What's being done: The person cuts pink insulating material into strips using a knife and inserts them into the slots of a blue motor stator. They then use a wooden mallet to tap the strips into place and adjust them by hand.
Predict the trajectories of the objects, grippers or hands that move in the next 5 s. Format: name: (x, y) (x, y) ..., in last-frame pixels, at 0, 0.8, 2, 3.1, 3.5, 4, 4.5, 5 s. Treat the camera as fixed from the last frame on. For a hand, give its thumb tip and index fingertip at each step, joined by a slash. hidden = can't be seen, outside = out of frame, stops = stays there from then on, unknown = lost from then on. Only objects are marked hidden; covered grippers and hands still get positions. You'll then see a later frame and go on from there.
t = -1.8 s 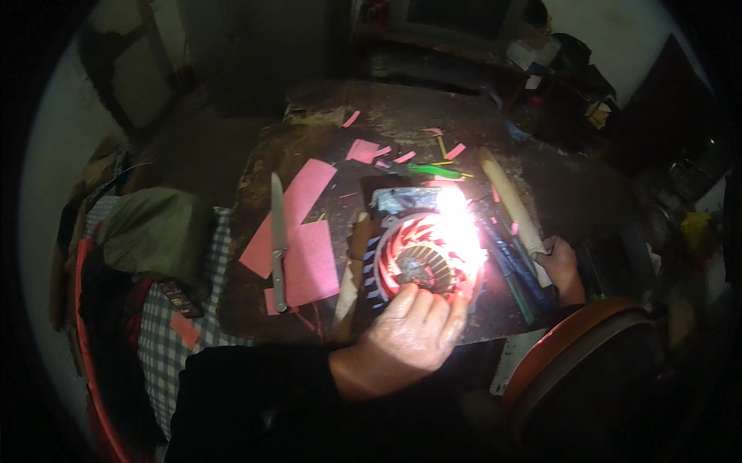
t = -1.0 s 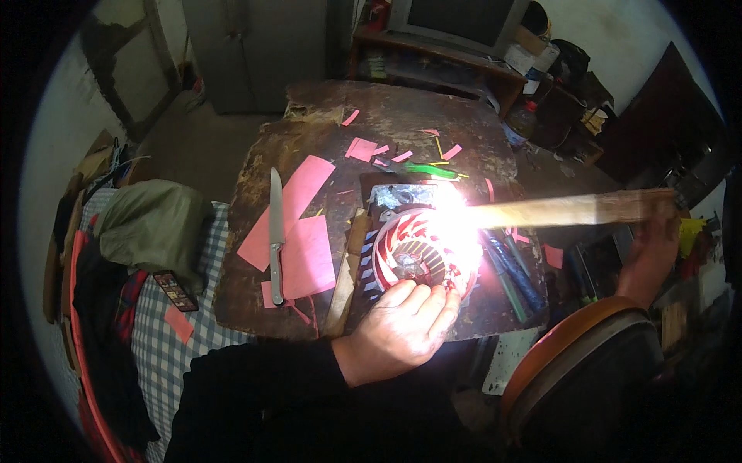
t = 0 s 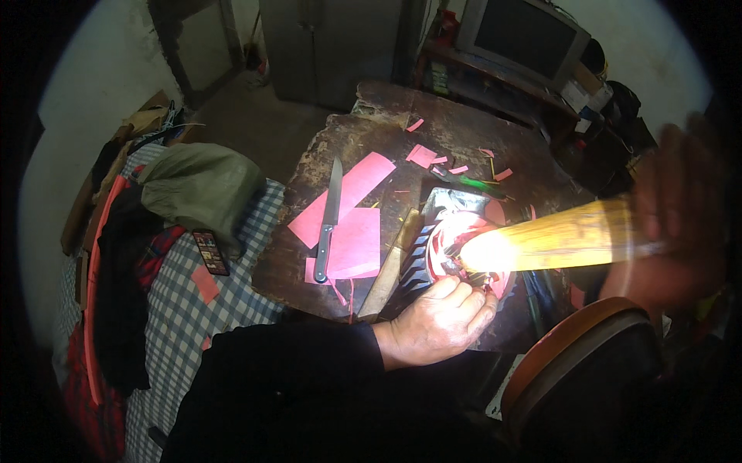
flat wooden stick: (574, 236) (535, 201) (519, 203) (560, 179) (552, 147) (584, 217) (541, 135) (593, 179)
blue motor stator: (457, 252) (457, 256) (467, 262) (458, 273) stops
left hand: (476, 317)/(489, 293) (477, 320)/(490, 293) (473, 321)/(458, 300) (441, 251)/(437, 209) (450, 240)/(450, 202) (446, 236)/(454, 209) (472, 242)/(471, 193) (470, 239)/(475, 210)
right hand: (719, 190)/(707, 144) (597, 84)/(540, 81) (577, 139)/(553, 149) (504, 168)/(519, 169) (493, 151)/(502, 160) (541, 182)/(547, 200) (505, 141)/(491, 166) (555, 175)/(534, 192)

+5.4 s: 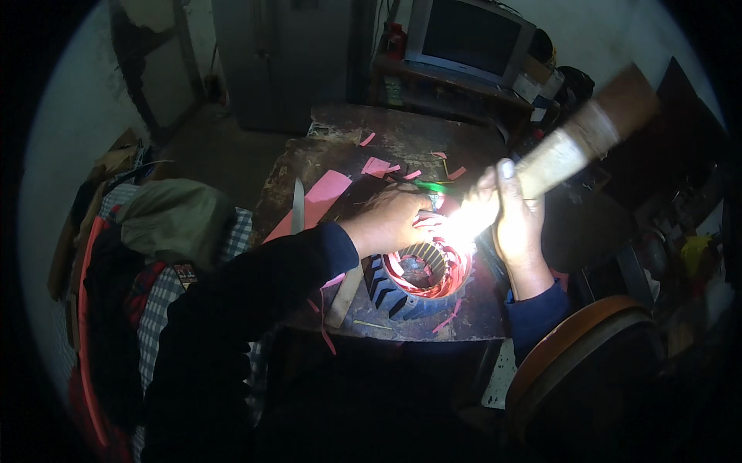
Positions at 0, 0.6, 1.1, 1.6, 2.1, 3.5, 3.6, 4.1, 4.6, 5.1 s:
flat wooden stick: (540, 169) (477, 165) (452, 153) (556, 219) (560, 219) (541, 257) (542, 285) (535, 248) (531, 240) (536, 263)
left hand: (434, 238)/(432, 209) (446, 248)/(448, 229) (445, 238)/(450, 221) (450, 258)/(466, 239) (458, 255)/(465, 242) (455, 266)/(465, 240) (458, 264)/(461, 241) (461, 274)/(472, 243) (458, 285)/(457, 281) (460, 250)/(467, 248)
right hand: (499, 167)/(479, 188) (443, 162)/(444, 179) (437, 176)/(448, 177) (521, 209)/(514, 204) (520, 197)/(522, 192) (563, 273)/(525, 261) (547, 295)/(519, 276) (580, 253)/(528, 248) (576, 240)/(526, 235) (565, 271)/(521, 247)

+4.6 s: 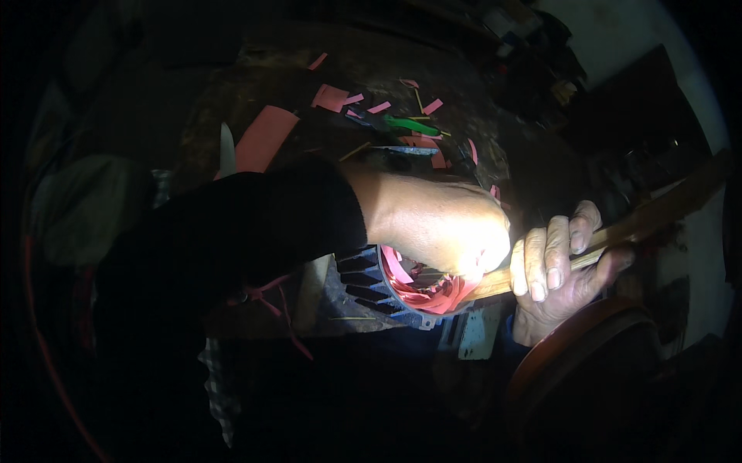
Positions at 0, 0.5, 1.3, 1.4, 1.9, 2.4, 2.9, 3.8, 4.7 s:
flat wooden stick: (586, 249) (589, 279) (514, 216) (475, 250) (483, 300) stops
blue motor stator: (415, 271) (416, 259) (419, 258) (418, 258) (411, 254) (436, 240) (426, 244) stops
left hand: (466, 272)/(464, 267) (466, 225)/(473, 221) (473, 235)/(484, 218) (469, 212)/(479, 194) (477, 211)/(475, 193) (451, 185)/(448, 181) (450, 199)/(456, 185) (460, 204)/(470, 194) (459, 206)/(478, 188)
right hand: (630, 258)/(578, 239) (621, 299)/(577, 259) (510, 231)/(512, 215) (472, 238)/(478, 223) (533, 243)/(491, 196) (479, 196)/(478, 181) (474, 213)/(469, 198) (482, 215)/(484, 200) (490, 221)/(491, 201)

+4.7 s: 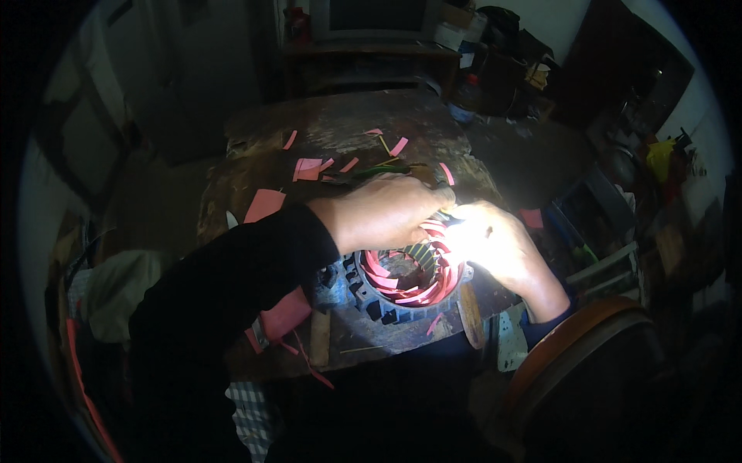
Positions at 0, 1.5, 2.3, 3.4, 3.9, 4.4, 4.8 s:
flat wooden stick: (468, 307) (449, 91) (528, 148) (578, 223) (559, 276) (531, 202) (558, 260)
left hand: (427, 230)/(440, 208) (441, 304)/(441, 280) (429, 245)/(437, 213) (438, 253)/(448, 229) (447, 256)/(451, 238) (448, 253)/(445, 235) (444, 244)/(441, 233)
right hand: (454, 235)/(456, 216) (440, 97)/(420, 107) (475, 154)/(465, 148) (515, 215)/(512, 203) (524, 227)/(528, 223) (494, 226)/(479, 205) (536, 289)/(530, 267)

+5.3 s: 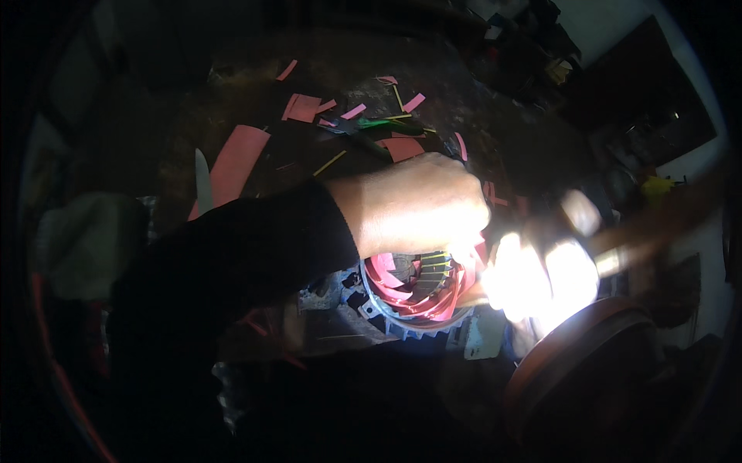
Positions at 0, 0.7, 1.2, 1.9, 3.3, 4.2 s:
flat wooden stick: (597, 262) (604, 286) (572, 329) (544, 181) (645, 260) (616, 261)
blue motor stator: (417, 274) (422, 269) (423, 271) (413, 253) stops
left hand: (459, 239)/(453, 229) (473, 240)/(467, 230) (469, 249)/(464, 232) (419, 331)/(414, 286) (447, 323)/(437, 272) (450, 320)/(446, 280)
right hand: (562, 288)/(550, 298) (573, 251)/(555, 255) (567, 272)/(552, 289) (478, 205)/(499, 206) (675, 251)/(667, 116) (523, 241)/(555, 229)

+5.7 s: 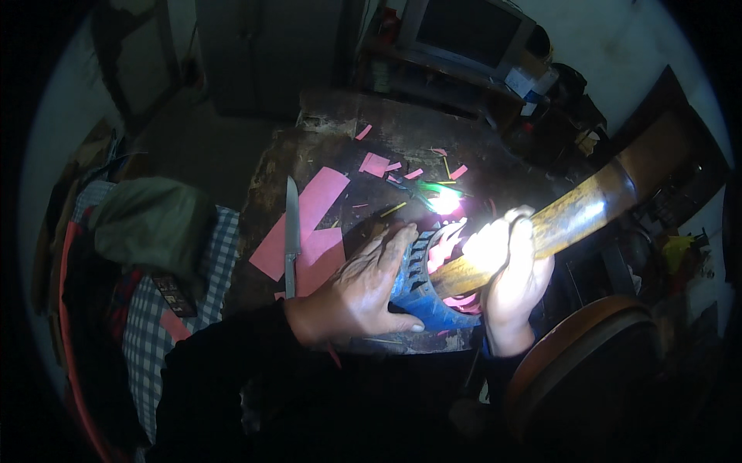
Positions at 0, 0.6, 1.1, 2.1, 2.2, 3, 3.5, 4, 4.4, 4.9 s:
flat wooden stick: (551, 227) (548, 231) (492, 270) (486, 243) stops
blue motor stator: (435, 275) (459, 276) (459, 276) (455, 272) (455, 271) (458, 277) (454, 279) (455, 274) (452, 276) (468, 271)
left hand: (416, 321)/(410, 222) (412, 274)/(421, 199) (420, 281)/(426, 269) (418, 298)/(436, 275) (418, 292)/(432, 270) (407, 302)/(435, 288) (405, 322)/(440, 294) (396, 313)/(430, 270) (390, 314)/(429, 272) (444, 271)/(472, 229)
right hand: (521, 223)/(509, 210) (538, 253)/(541, 244) (505, 284)/(515, 266) (462, 312)/(460, 295) (458, 309)/(457, 293) (455, 306)/(444, 297) (445, 317)/(428, 297) (443, 291)/(438, 282) (440, 294)/(440, 289) (523, 256)/(522, 242)

